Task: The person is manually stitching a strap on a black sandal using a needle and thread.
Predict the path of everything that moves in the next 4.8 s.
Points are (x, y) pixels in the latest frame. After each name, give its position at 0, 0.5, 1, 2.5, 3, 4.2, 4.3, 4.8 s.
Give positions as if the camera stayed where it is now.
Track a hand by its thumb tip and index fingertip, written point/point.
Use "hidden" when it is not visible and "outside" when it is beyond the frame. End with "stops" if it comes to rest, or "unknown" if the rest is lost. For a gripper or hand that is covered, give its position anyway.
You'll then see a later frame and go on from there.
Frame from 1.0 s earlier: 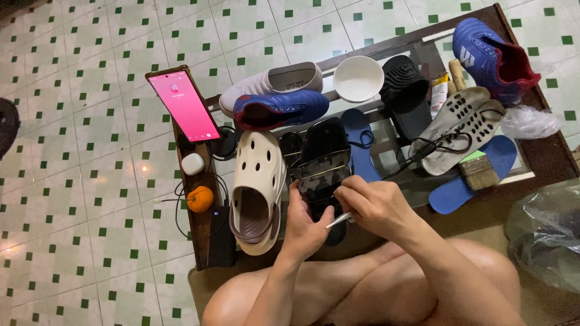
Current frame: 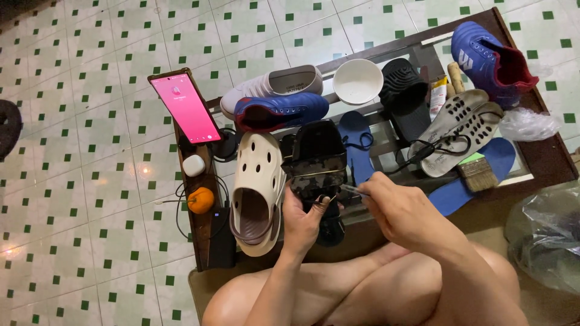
metal tweezers: (355, 190) (348, 202) (348, 201) (347, 197) (345, 195) (350, 188) (350, 187) (348, 193)
black shoelace: (406, 165) (407, 164) (407, 164) (407, 165) (405, 163) (398, 167) (397, 166) (386, 162)
left hand: (338, 198)/(320, 177) (335, 199)/(318, 179) (336, 199)/(317, 180) (334, 201)/(320, 180) (326, 207)/(314, 174) (318, 202)/(309, 176) (324, 200)/(314, 174) (325, 202)/(313, 172)

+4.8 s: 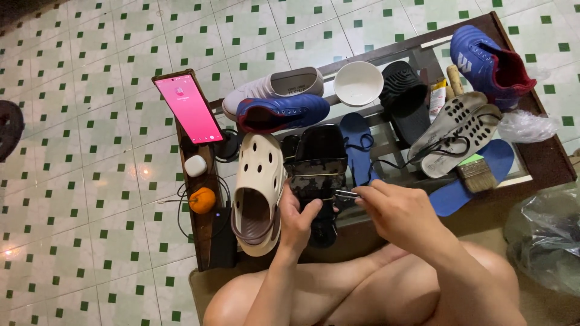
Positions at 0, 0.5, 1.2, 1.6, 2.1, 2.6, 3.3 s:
metal tweezers: (348, 194) (340, 201) (387, 177) (344, 198) (357, 185) (406, 170) hidden
black shoelace: (385, 163) (383, 162) (364, 162) (363, 161) (349, 174) (347, 193) (342, 206)
left hand: (326, 203)/(314, 173) (325, 202)/(314, 174) (315, 205)/(311, 174) (325, 203)/(315, 176) (317, 205)/(314, 179) (314, 201)/(309, 172) (318, 205)/(318, 178)
right hand: (360, 196)/(359, 194) (354, 201)/(354, 204) (400, 182)/(399, 176) (355, 201)/(356, 202) (370, 187)/(367, 192) (422, 184)/(412, 173) (353, 200)/(340, 190)

